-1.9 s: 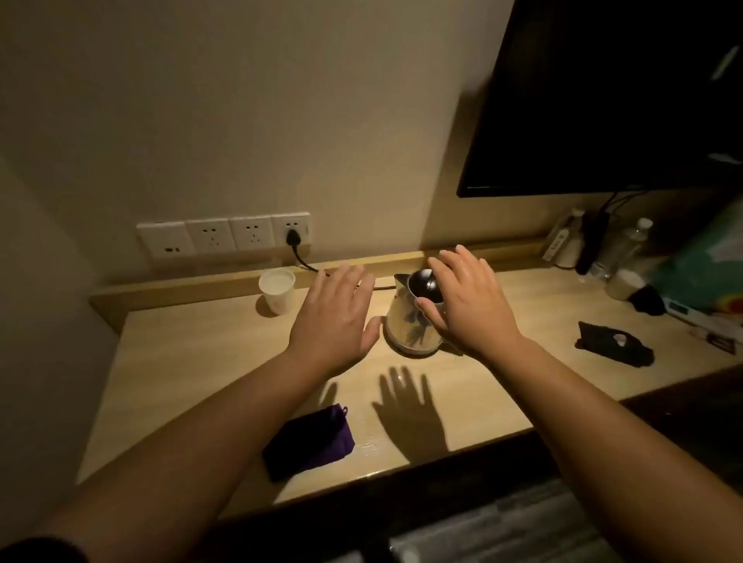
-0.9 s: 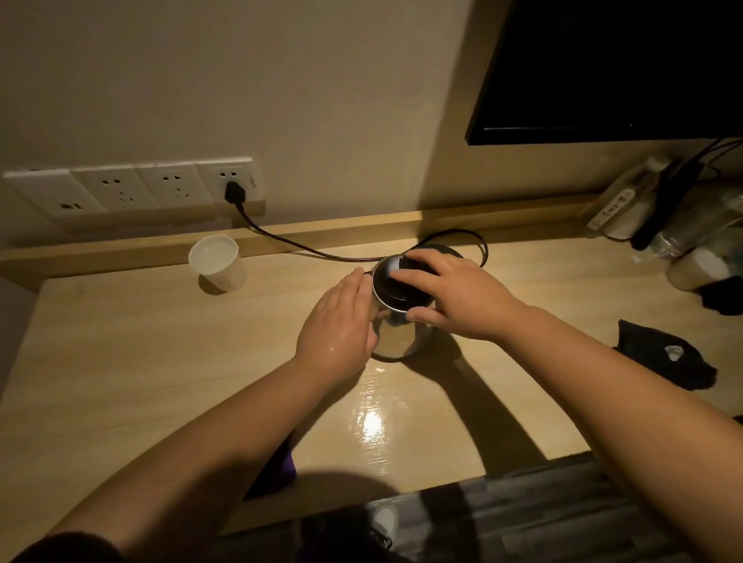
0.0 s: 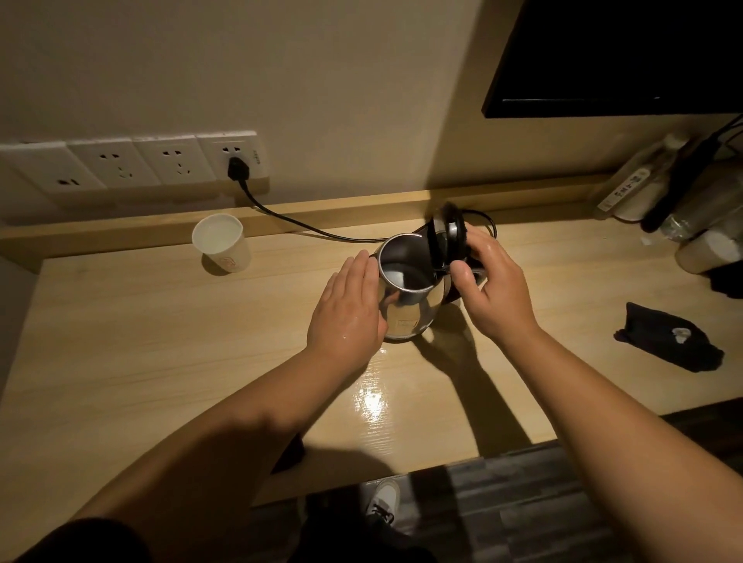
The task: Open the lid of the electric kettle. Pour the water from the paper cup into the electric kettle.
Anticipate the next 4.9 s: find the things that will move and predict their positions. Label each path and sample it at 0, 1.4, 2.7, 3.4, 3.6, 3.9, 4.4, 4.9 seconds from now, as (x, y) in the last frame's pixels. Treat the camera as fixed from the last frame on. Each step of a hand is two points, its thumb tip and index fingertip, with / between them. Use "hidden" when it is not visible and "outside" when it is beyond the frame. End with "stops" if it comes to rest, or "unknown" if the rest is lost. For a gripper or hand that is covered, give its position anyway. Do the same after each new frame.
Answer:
white paper cup: (222, 241) (222, 241) (222, 240) (236, 239) (264, 228) (319, 213) (373, 224) (383, 224)
left hand: (376, 313)/(370, 257) (364, 319)/(358, 269) (239, 266)/(199, 236) (256, 259)/(224, 225) (280, 254)/(251, 207) (326, 248)/(308, 184) (365, 257)/(371, 194) (373, 252)/(385, 192)
right hand: (455, 260)/(450, 234) (485, 288)/(500, 260) (337, 391)/(365, 359) stops

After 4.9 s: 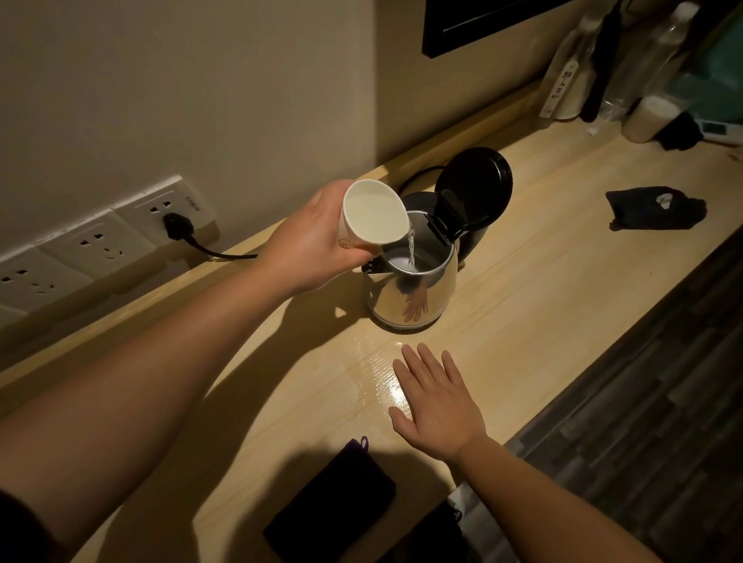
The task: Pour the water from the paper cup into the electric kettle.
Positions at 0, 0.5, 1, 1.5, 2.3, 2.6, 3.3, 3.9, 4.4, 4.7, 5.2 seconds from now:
left hand: (374, 250)/(358, 180) (373, 250)/(357, 181) (374, 249)/(360, 180) (378, 252)/(361, 180) (377, 254)/(368, 182) (378, 254)/(372, 182) (373, 252)/(375, 178) (374, 252)/(382, 180) (373, 253)/(385, 180) (379, 253)/(387, 180) (380, 253)/(395, 175)

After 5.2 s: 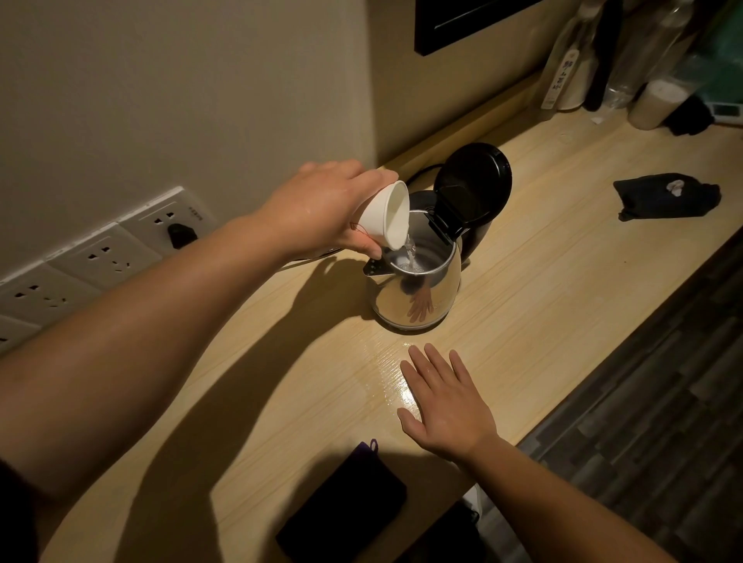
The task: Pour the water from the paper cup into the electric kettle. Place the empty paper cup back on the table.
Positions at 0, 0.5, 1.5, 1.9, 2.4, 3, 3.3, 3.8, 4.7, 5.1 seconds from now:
white paper cup: (384, 215) (388, 217) (401, 222) (413, 226) (313, 338) (235, 415) (219, 366) (219, 300) stops
left hand: (380, 255)/(393, 175) (381, 256)/(400, 173) (391, 257)/(424, 183) (396, 251)/(447, 190) (344, 369)/(287, 311) (262, 443)/(200, 407) (235, 389)/(192, 354) (229, 320)/(197, 291) (233, 403)/(216, 375) (331, 396)/(307, 360)
right hand: (399, 406)/(406, 365) (399, 407)/(405, 364) (399, 406)/(405, 365) (400, 405)/(405, 364) (390, 405)/(393, 346) (260, 441)/(243, 378) (235, 391)/(232, 338) (226, 325)/(228, 282) (294, 330)/(279, 304) (384, 347)/(376, 333)

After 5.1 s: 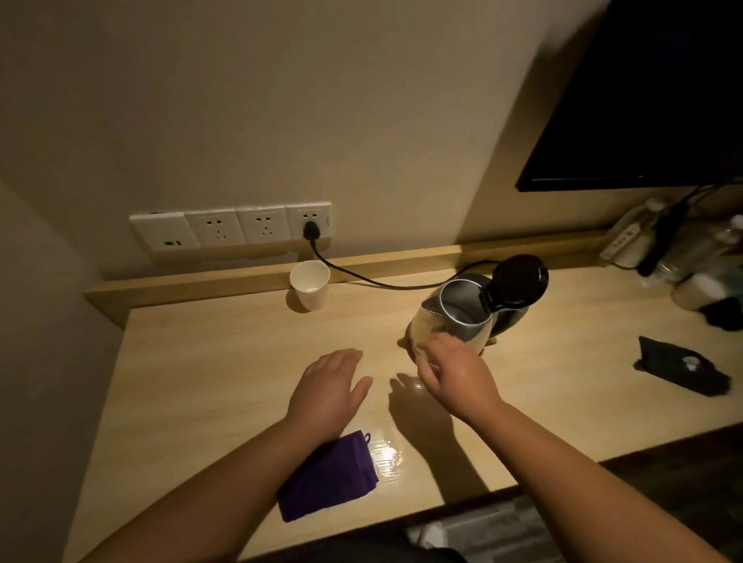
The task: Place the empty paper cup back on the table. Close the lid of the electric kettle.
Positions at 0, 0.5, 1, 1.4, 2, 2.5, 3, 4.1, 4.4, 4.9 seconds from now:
purple cloth: (330, 476) (330, 476) (330, 476) (330, 476) (330, 476) (330, 476) (330, 476) (330, 476) (341, 463) (352, 445)
left hand: (368, 374)/(360, 345) (437, 335)/(424, 292) (444, 348)/(436, 304) (442, 347)/(437, 300) (442, 351)/(435, 303) (440, 352)/(435, 304) (440, 348)/(437, 303) (353, 495)/(336, 443) (341, 502)/(332, 451) (348, 480)/(341, 437)
right hand: (418, 358)/(415, 348) (549, 301)/(543, 296) (530, 267)/(520, 254) (469, 308)/(468, 281) (464, 315)/(459, 295) (464, 316)/(456, 297) (464, 319)/(456, 295) (424, 472)/(420, 430) (437, 487)/(435, 466) (470, 266)/(473, 277)

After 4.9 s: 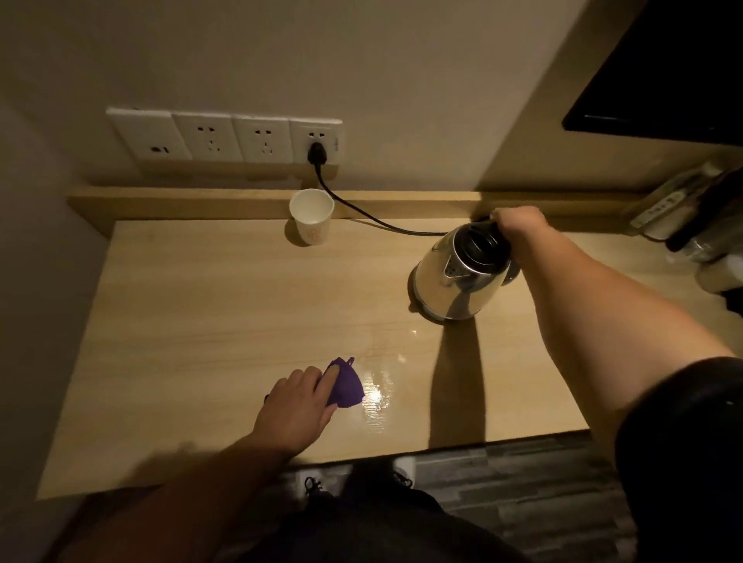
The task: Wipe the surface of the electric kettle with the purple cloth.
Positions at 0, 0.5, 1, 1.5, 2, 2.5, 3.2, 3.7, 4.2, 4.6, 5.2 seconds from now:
steel electric kettle with black lid: (461, 273) (441, 290) (476, 294) (480, 299) (462, 296) (474, 298) (471, 298) (454, 294) (462, 299) (458, 304) (448, 301)
purple cloth: (339, 384) (397, 330) (504, 253) (509, 250) (448, 246) (494, 251) (511, 267) (534, 266) (471, 260) (464, 277) (478, 290)
left hand: (330, 416)/(328, 376) (378, 339)/(363, 308) (464, 276)/(454, 237) (476, 272)/(464, 254) (418, 251)/(407, 248) (460, 260)/(447, 253) (478, 298)/(468, 280) (501, 292)/(488, 271) (436, 281)/(426, 269) (432, 305)/(424, 285) (451, 323)/(450, 294)
right hand: (489, 215)/(490, 228) (423, 226)/(430, 212) (490, 226)/(488, 211) (491, 229)/(489, 212) (495, 231)/(492, 215) (499, 233)/(496, 217) (510, 238)/(505, 224) (508, 236)/(499, 230) (510, 245)/(503, 243) (505, 264)/(501, 268) (496, 264)/(494, 276)

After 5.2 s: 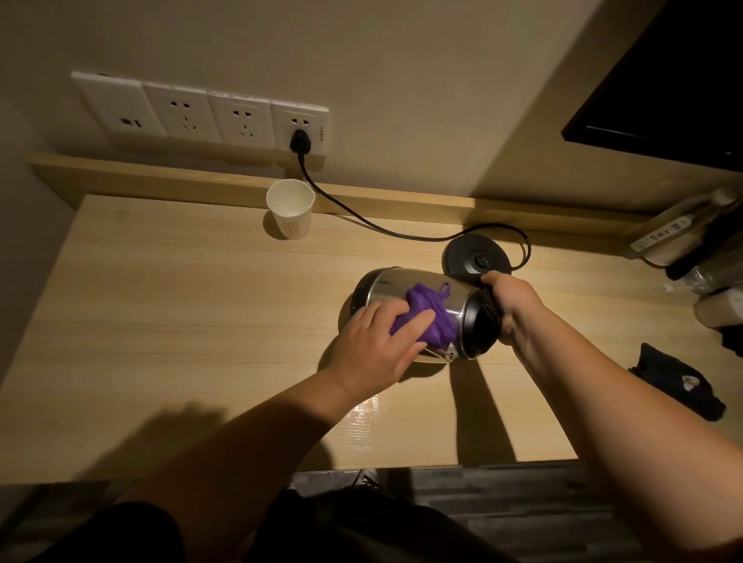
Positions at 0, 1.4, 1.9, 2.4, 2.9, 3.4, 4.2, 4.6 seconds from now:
steel electric kettle with black lid: (427, 311) (432, 327) (439, 324) (432, 331) (405, 317) (403, 315) (419, 304) (444, 315)
purple cloth: (426, 316) (376, 287) (367, 326) (325, 335) (330, 320) (311, 318) (330, 318) (427, 273)
left hand: (419, 338)/(421, 307) (366, 293)/(371, 283) (368, 350)/(360, 327) (326, 328)/(325, 313) (329, 298)/(325, 285) (308, 293)/(306, 280) (331, 293)/(329, 282) (425, 283)/(421, 260)
right hand: (478, 278)/(476, 290) (485, 270)/(477, 261) (492, 281)/(481, 272) (490, 279)/(485, 262) (465, 270)/(463, 275) (471, 271)/(471, 291) (468, 334)/(471, 315) (469, 334)/(473, 318)

